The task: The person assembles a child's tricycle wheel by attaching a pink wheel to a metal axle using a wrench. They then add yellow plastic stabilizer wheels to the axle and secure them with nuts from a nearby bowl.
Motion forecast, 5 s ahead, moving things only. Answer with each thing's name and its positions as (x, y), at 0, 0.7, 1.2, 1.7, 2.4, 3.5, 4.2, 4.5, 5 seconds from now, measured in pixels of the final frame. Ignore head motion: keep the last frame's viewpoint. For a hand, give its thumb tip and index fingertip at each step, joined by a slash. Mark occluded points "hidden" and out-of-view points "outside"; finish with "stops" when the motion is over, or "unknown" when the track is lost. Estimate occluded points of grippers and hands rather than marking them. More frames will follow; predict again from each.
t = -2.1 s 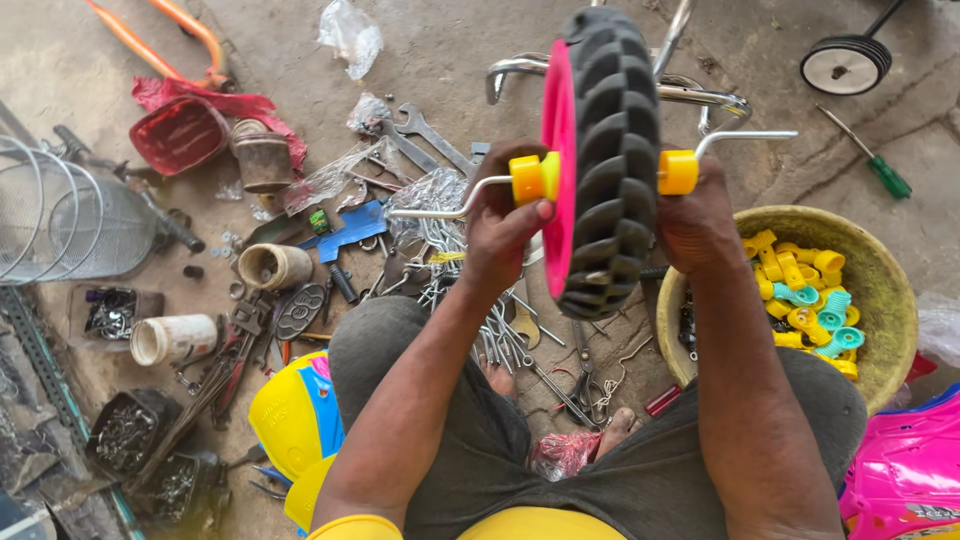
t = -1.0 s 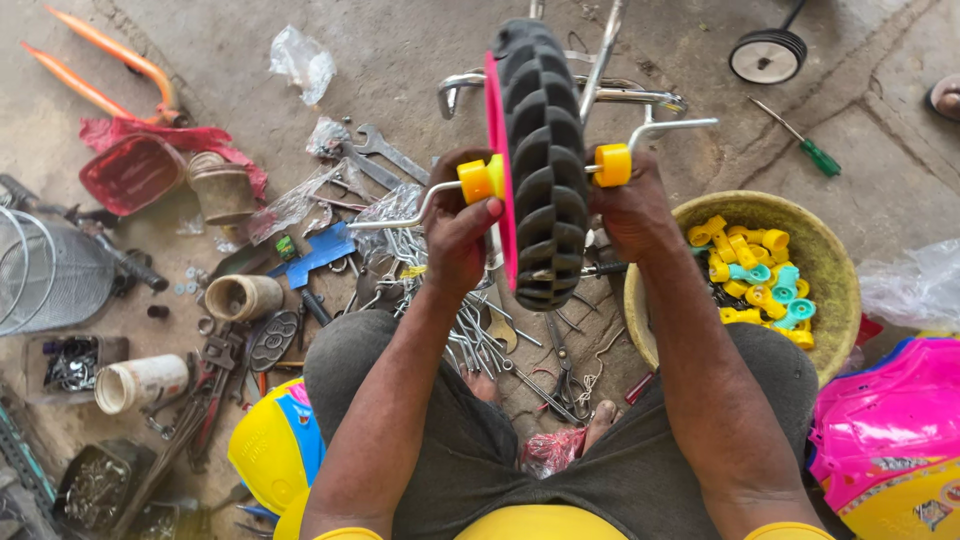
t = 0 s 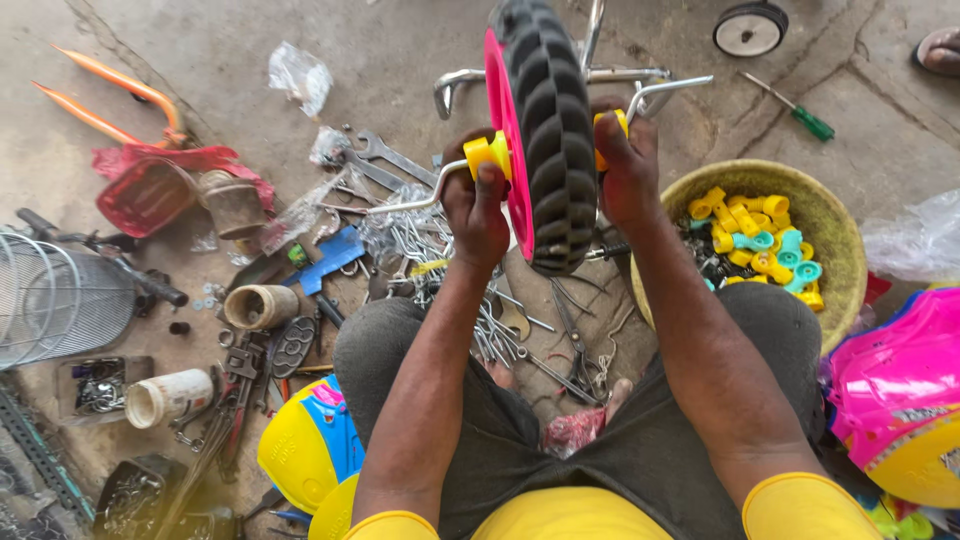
yellow plastic axle connector: (480, 158) (489, 158) (483, 137) (475, 136) (463, 135) stops
small white spacer bushing: hidden hidden hidden hidden (657, 267) (658, 284) (649, 283) (648, 283) (662, 308)
left hand: (487, 168)/(494, 138) (487, 176)/(496, 143) (475, 136)/(493, 147) (649, 307)/(639, 307) (660, 266)/(664, 260) (658, 282)/(667, 268) (653, 281)/(658, 272) (650, 281)/(657, 272) (668, 306)/(671, 299)
right hand: (617, 116)/(589, 114) (624, 101)/(606, 110) (816, 174)/(789, 162) (925, 305)/(926, 269) (717, 279)/(716, 265) (722, 326)/(722, 312) (686, 306)/(684, 298) (684, 316)/(681, 306) (699, 333)/(703, 321)

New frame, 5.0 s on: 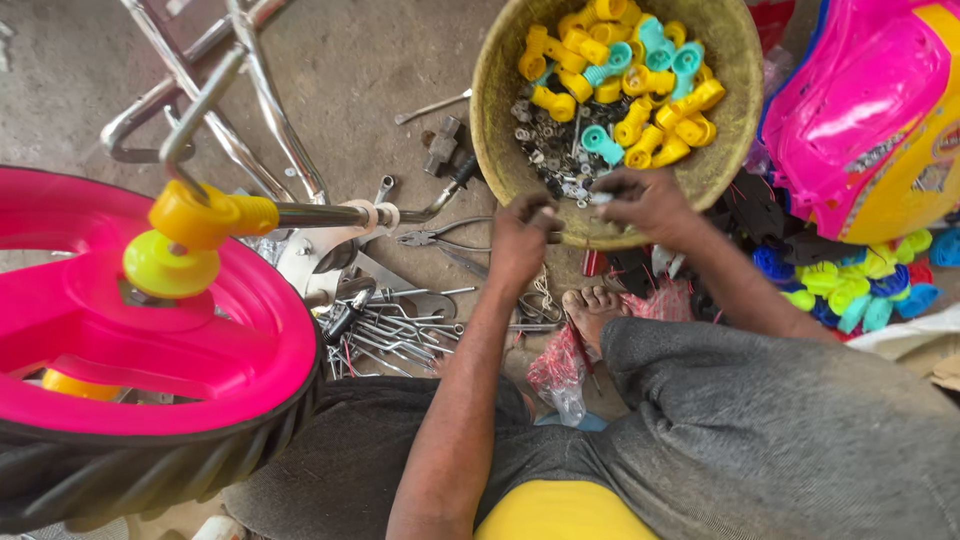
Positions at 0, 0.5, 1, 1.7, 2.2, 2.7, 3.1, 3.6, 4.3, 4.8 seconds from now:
pink wheel with black tire and crank axle: (147, 333) (147, 333) (147, 333) (147, 333) (147, 333) (67, 302) (49, 314) (19, 377) (94, 486) (294, 402)
yellow plastic axle connector: (207, 214) (207, 214) (207, 214) (207, 214) (207, 214) (147, 186) (163, 199) (99, 270) (220, 439) (493, 429)
yellow plastic axle connector: (81, 386) (81, 386) (81, 386) (81, 386) (81, 386) (29, 383) (15, 405) hidden hidden hidden
small white spacer bushing: (600, 198) (595, 236) (602, 223) (596, 223) hidden hidden hidden hidden hidden hidden
small white spacer bushing: (546, 213) (581, 237) (580, 220) (580, 217) hidden hidden hidden hidden hidden hidden
left hand: (548, 209)/(548, 194) (580, 240)/(580, 223) (578, 231)/(577, 207) (585, 225)/(577, 193) (312, 418)/(307, 394) (12, 396)/(39, 344) (4, 438)/(13, 357) (63, 390)/(54, 337) (161, 443)/(170, 389) (226, 340)/(261, 290)
right hand: (597, 210)/(593, 190) (595, 246)/(587, 230) (612, 241)/(597, 207) (603, 222)/(593, 201) (359, 245)/(364, 205) (133, 246)/(144, 217) (132, 234)/(153, 234) (40, 310)/(70, 300) (184, 457)/(177, 457) (442, 521)/(458, 456)

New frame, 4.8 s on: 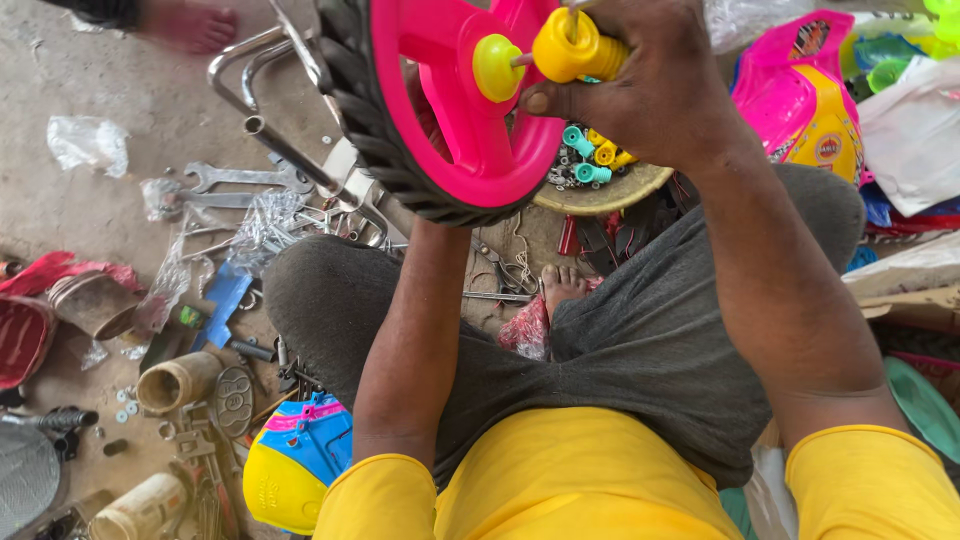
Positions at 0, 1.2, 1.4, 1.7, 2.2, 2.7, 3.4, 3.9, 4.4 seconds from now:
pink wheel with black tire and crank axle: (447, 83) (458, 78) (446, 76) (445, 77) (445, 83) (449, 81) (457, 84) (461, 89) (470, 95)
yellow plastic axle connector: (576, 46) (811, 3) (723, 5) outside outside outside outside (704, 1) (666, 34)
small white spacer bushing: hidden hidden (678, 60) (682, 38) (681, 70) (677, 70) (672, 70) hidden hidden
left hand: (396, 76)/(422, 56) (426, 105)/(455, 97) (416, 107)/(443, 98) (404, 112)/(430, 99) (402, 119)/(420, 103) (406, 121)/(415, 107) (409, 125)/(442, 107) (412, 120)/(429, 97) (415, 123)/(434, 96)
right hand: (537, 109)/(561, 43) outside (728, 3)/(710, 0) (699, 9)/outside outside (678, 4)/(671, 3) (660, 5)/(662, 6) outside/(672, 6) (594, 34)/(602, 21)

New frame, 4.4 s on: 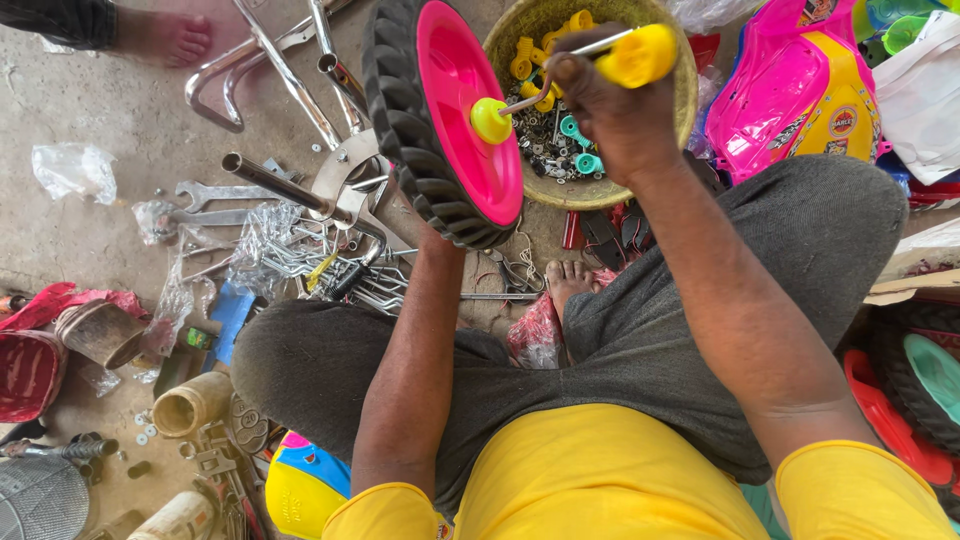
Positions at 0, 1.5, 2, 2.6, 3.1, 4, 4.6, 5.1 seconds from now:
pink wheel with black tire and crank axle: (446, 120) (428, 117) (420, 123) (426, 122) (430, 121) (434, 130) (422, 131) (429, 125)
yellow plastic axle connector: (639, 57) (526, 108) (597, 45) (606, 24) (570, 48) (499, 116) (499, 108) (488, 110)
left hand: (392, 151)/(408, 125) (391, 156)/(412, 125) (378, 169)/(390, 149) (383, 146)/(408, 149) (389, 138)/(402, 123) (389, 143)/(419, 156) (400, 154)/(419, 147) (388, 140)/(407, 135)
right hand: (562, 63)/(571, 45) (473, 135)/(472, 94) (571, 87)/(573, 41) (580, 64)/(582, 37) (544, 95)/(552, 71) (486, 145)/(490, 113) (475, 145)/(473, 102) (494, 128)/(479, 119)

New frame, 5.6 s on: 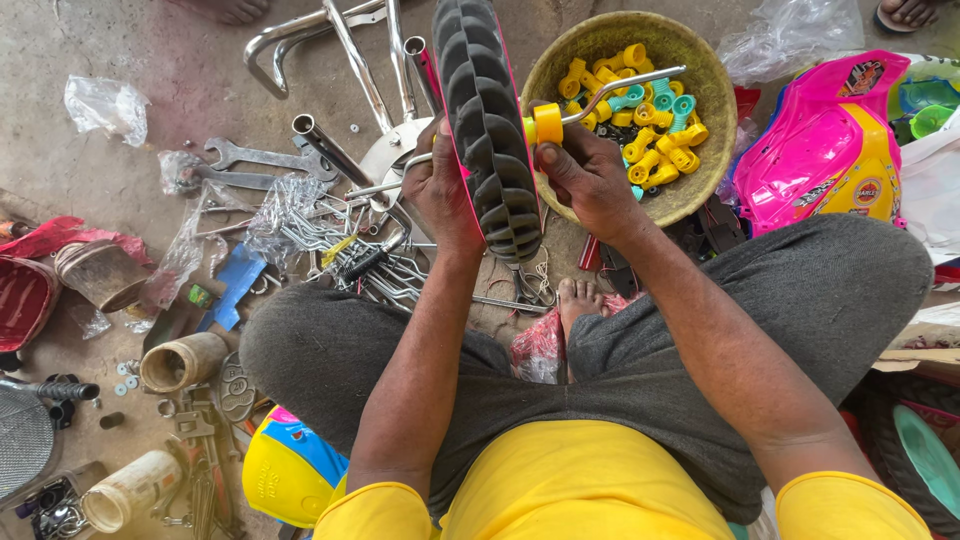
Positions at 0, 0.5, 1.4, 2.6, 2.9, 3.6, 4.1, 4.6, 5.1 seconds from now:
pink wheel with black tire and crank axle: (487, 129) (484, 129) (475, 132) (565, 303) (619, 368) (594, 363) stops
yellow plastic axle connector: (547, 125) (564, 125) (564, 111) hidden hidden hidden hidden hidden hidden
yellow plastic axle connector: hidden hidden hidden (530, 265) (587, 326) (559, 322) (540, 281) (519, 263) (491, 220)
left hand: (444, 132)/(460, 117) (437, 131)/(460, 122) (434, 136)/(451, 134) (551, 269)/(552, 264) (604, 356)/(615, 318) (577, 346)/(572, 316) (539, 283)/(547, 303) (540, 271)/(506, 225) (474, 217)/(498, 224)
right hand: (546, 151)/(531, 129) (559, 138)/(546, 125) (567, 130)/(561, 108) (751, 144)/(734, 130) (632, 231)/(620, 226) (601, 268)/(588, 265) (596, 273)/(584, 269) (589, 281)/(577, 280) (575, 293)/(570, 289)

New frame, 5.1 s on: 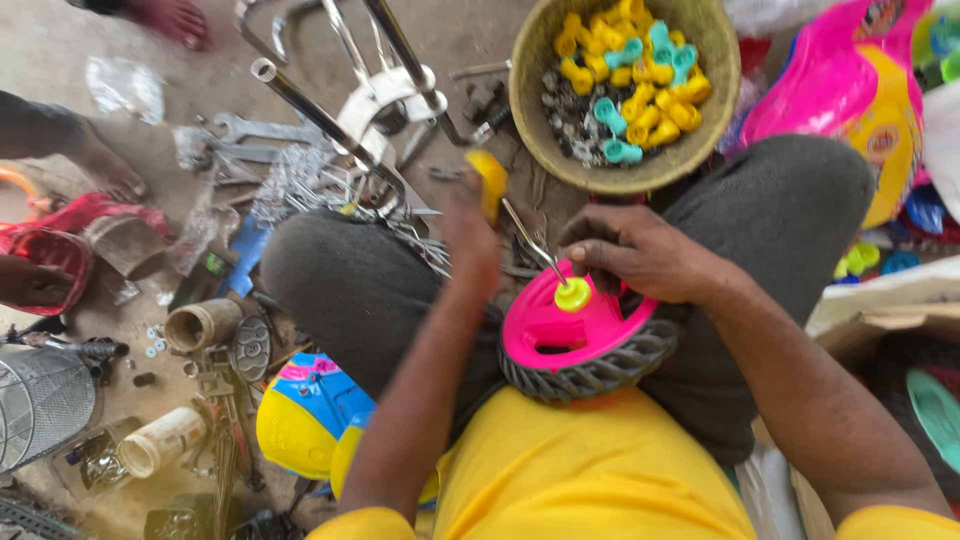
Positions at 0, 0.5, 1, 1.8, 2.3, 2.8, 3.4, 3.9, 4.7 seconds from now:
pink wheel with black tire and crank axle: (588, 321) (597, 325) (598, 334) (593, 338) (588, 338) (592, 336) (592, 321) (571, 272) (367, 94)
yellow plastic axle connector: hidden hidden hidden hidden hidden hidden hidden (614, 302) (457, 74)
yellow plastic axle connector: (486, 180) (530, 228) (521, 221) (503, 209) (499, 222) (508, 216) (554, 281) (517, 253) (294, 121)
left hand: (467, 178)/(494, 185) (513, 217)/(539, 226) (508, 230)/(525, 226) (488, 219)/(500, 194) (477, 224)/(500, 205) (503, 231)/(502, 201) (544, 270)/(550, 266) (501, 226)/(528, 236) (260, 142)/(312, 133)
right hand: (572, 252)/(568, 249) (498, 191)/(502, 181) (495, 241)/(518, 236) (567, 285)/(553, 276) (559, 273)/(553, 275) (557, 273)/(555, 271) (664, 218)/(657, 214) (664, 337)/(649, 311) (449, 129)/(427, 50)

